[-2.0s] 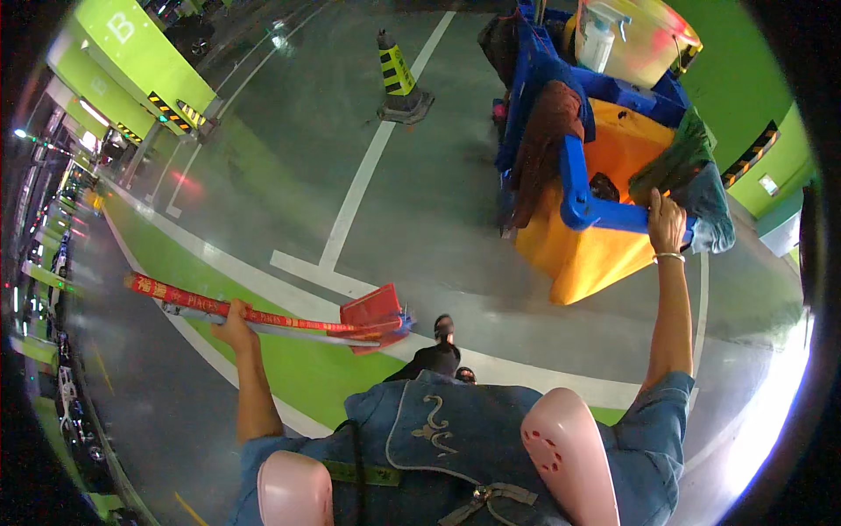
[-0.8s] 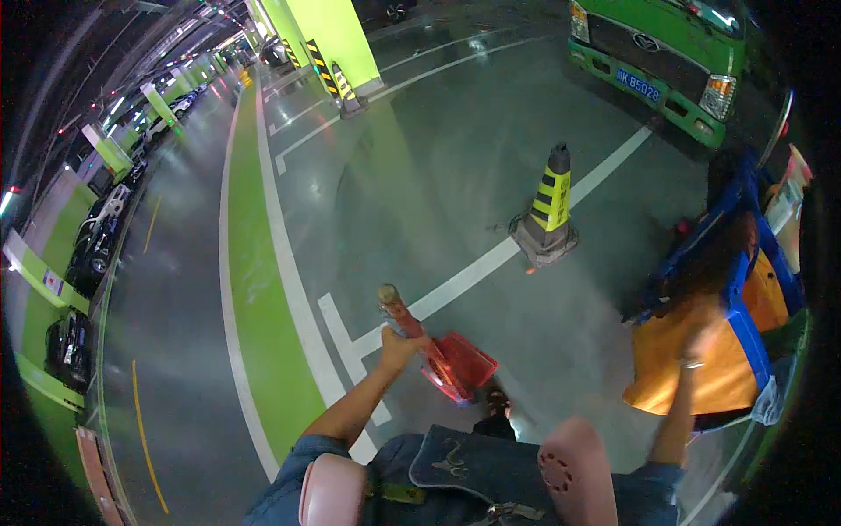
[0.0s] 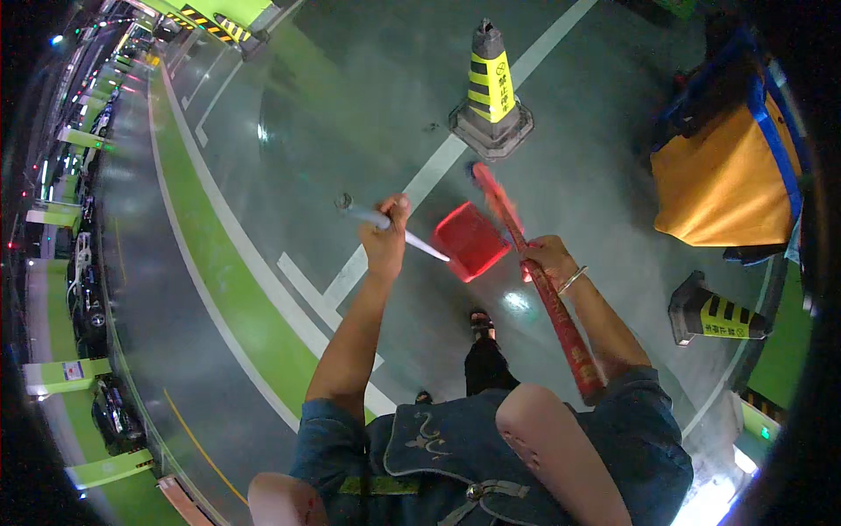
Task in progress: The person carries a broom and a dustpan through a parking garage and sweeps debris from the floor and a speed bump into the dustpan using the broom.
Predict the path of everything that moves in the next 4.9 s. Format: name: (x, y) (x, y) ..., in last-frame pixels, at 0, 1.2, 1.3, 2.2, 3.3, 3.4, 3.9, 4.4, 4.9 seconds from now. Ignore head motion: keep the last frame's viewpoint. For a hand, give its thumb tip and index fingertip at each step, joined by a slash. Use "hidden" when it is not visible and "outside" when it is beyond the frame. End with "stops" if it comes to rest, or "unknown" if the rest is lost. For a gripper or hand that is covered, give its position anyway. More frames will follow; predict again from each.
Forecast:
red broom with blue and yellow bristles: (520, 245) (522, 241) (503, 239) (291, 440) outside outside outside outside outside
red dustpan with long gray handle: (469, 242) (386, 289) (362, 326) outside outside outside outside outside outside
left hand: (404, 202)/(405, 207) (282, 346)/(296, 348) (271, 399)/(286, 401) outside outside outside outside outside outside
right hand: (523, 254)/(524, 257) (503, 290)/(508, 298) (479, 286)/(484, 293) (303, 436)/(304, 436) outside outside outside outside outside

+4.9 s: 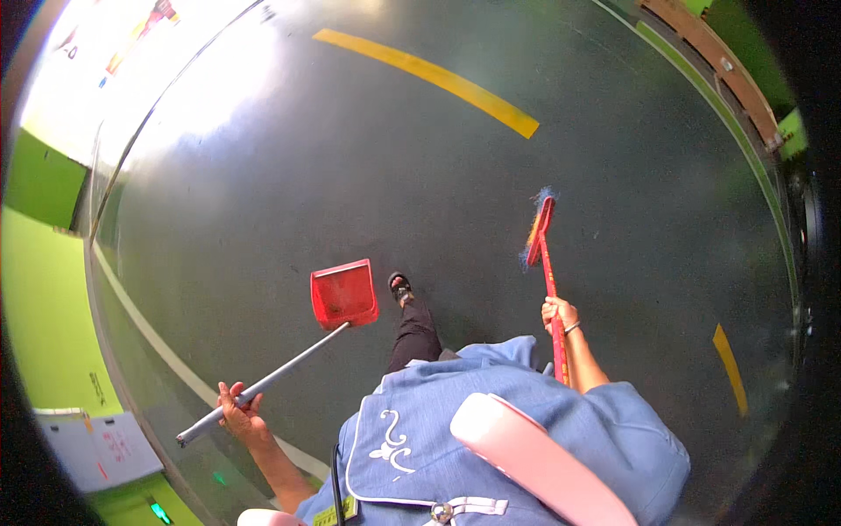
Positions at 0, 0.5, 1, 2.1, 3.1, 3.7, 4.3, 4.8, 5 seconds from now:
red broom with blue and yellow bristles: (549, 279) (574, 299) (584, 337) (381, 398) (415, 437) (364, 488) (345, 497) (342, 496) (334, 498)
red dustpan with long gray handle: (344, 295) (353, 260) (385, 294) (372, 403) (396, 421) (325, 478) (320, 511) outside outside
left hand: (219, 388)/(226, 393) (210, 344)/(223, 353) (214, 333)/(222, 341) (323, 295)/(316, 292) (337, 322)/(337, 318) (300, 422)/(308, 411) (315, 468)/(319, 457) outside outside
right hand: (548, 298)/(554, 305) (566, 315)/(573, 323) (571, 357)/(571, 363) (343, 446)/(349, 444) (342, 458)/(347, 454) (321, 489)/(318, 481) (280, 507)/(276, 502) (298, 502)/(291, 499) (289, 503)/(282, 499)

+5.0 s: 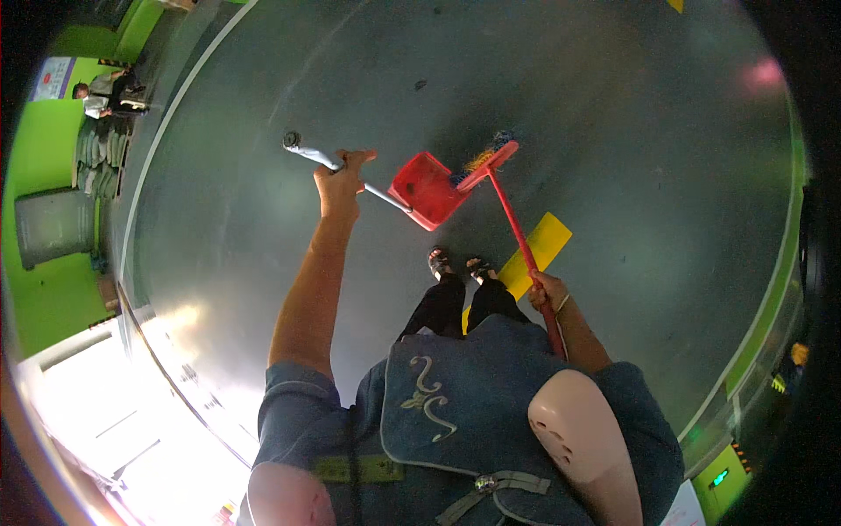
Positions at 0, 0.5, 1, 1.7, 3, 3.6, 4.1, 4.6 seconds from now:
red broom with blue and yellow bristles: (514, 224) (538, 186) (447, 192) (443, 174) (381, 176) (406, 193) (428, 156) (376, 190)
red dustpan with long gray handle: (428, 191) (400, 121) (309, 130) (303, 198) (310, 188) (304, 198) (304, 210) (223, 256)
left hand: (363, 152)/(370, 152) (278, 129)/(291, 123) (224, 197)/(237, 191) (256, 223)/(262, 225) (251, 223)/(257, 225) (255, 223)/(262, 223) (250, 252)/(256, 250) (195, 336)/(200, 333)
right hand: (535, 266)/(533, 274) (548, 254)/(546, 260) (500, 292)/(494, 300) (471, 220)/(475, 226) (451, 217)/(452, 221) (494, 218)/(499, 221) (480, 197)/(495, 206) (386, 216)/(392, 220)

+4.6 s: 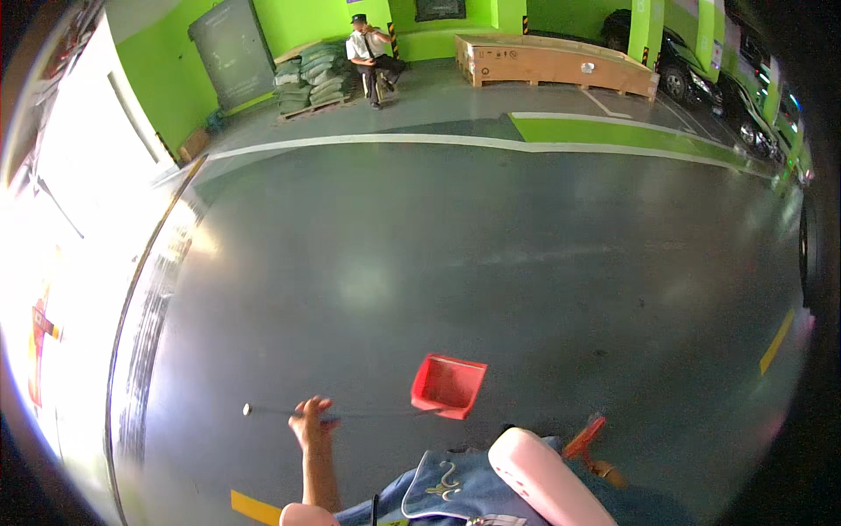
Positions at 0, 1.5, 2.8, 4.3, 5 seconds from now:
red broom with blue and yellow bristles: (586, 441) (417, 217) (327, 145) (263, 131) (210, 153)
red dustpan with long gray handle: (448, 385) (289, 202) (246, 156) (209, 156) (190, 171)
left hand: (317, 400)/(318, 399) (223, 224)/(224, 228) (210, 167)/(211, 169) (191, 157)/(191, 158) (182, 171)/(182, 171)
right hand: (576, 462)/(578, 468) (417, 224)/(417, 227) (327, 144)/(327, 143) (261, 133)/(262, 131) (221, 146)/(221, 144)

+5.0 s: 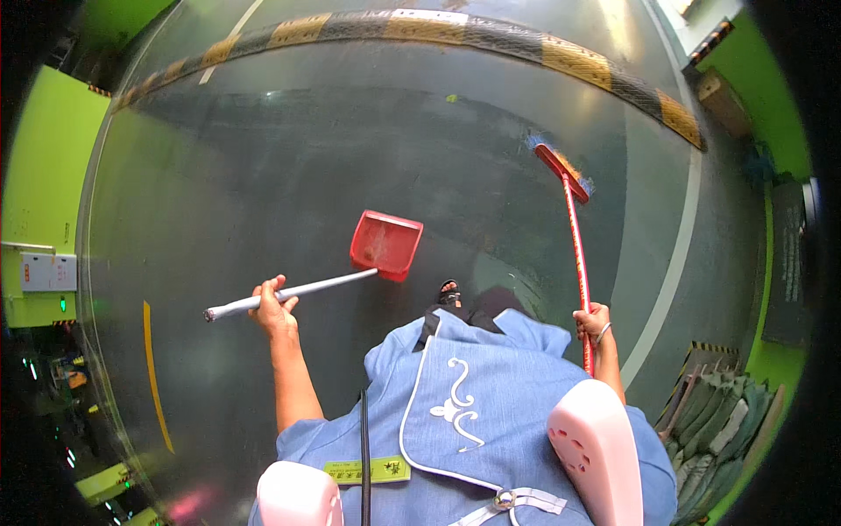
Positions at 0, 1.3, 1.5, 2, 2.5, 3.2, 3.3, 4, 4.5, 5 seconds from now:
red broom with blue and yellow bristles: (578, 250) (409, 80) (364, 65) (420, 63) (431, 50) (424, 43) (442, 46) (449, 52) (479, 51) (468, 62)
red dustpan with long gray handle: (385, 245) (328, 104) (322, 78) (325, 42) (320, 12) (335, 20) (336, 21) (372, 14) (402, 7) (406, 19)
left hand: (272, 279)/(270, 282) (241, 160)/(241, 164) (233, 126)/(232, 131) (227, 46)/(224, 51) (243, 20)/(241, 22) (257, 12)/(256, 14) (257, 11)/(257, 13) outside outside outside
right hand: (575, 313)/(581, 313) (443, 97)/(448, 99) (387, 74)/(392, 80) (445, 63)/(448, 68) (439, 55)/(445, 60) (434, 45)/(439, 50) (452, 48)/(457, 51) (441, 66)/(446, 72) (465, 65)/(470, 69) (444, 74)/(450, 80)

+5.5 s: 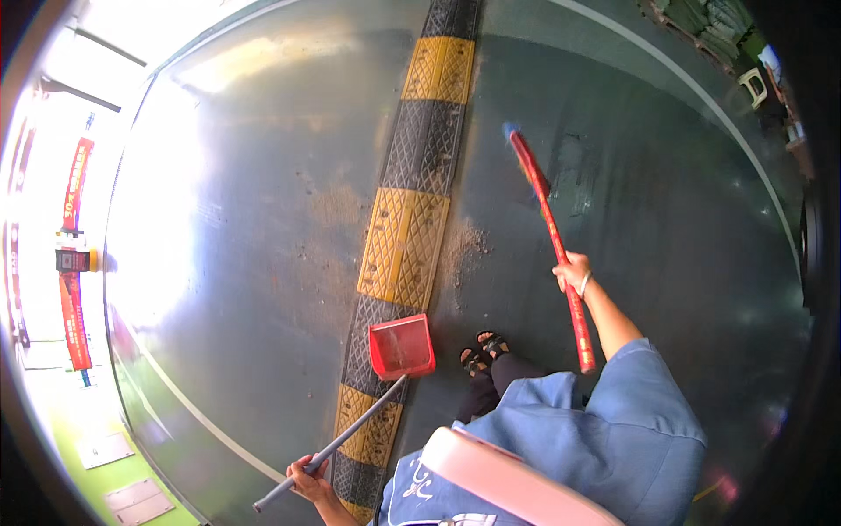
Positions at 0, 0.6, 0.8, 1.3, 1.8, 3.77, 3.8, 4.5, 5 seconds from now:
red broom with blue and yellow bristles: (553, 234) (554, 133) (553, 98) (583, 26) (570, 10) (545, 28) (548, 29) (548, 24) (535, 63)
red dustpan with long gray handle: (401, 347) (408, 177) (422, 101) outside outside (499, 32) (499, 33) (490, 55) (493, 84)
left hand: (294, 461)/(299, 460) (273, 288)/(276, 292) (283, 178)/(286, 181) outside/(351, 0) outside outside/(393, 0) outside/(388, 5) (456, 46)/(457, 54) (465, 106)/(470, 112)
right hand: (555, 268)/(554, 260) (570, 169)/(569, 154) (571, 128)/(568, 115) (588, 43)/(590, 43) (560, 17)/(562, 17) (562, 43)/(561, 45) (561, 42)/(561, 43) (586, 34)/(575, 30) (578, 75)/(561, 71)

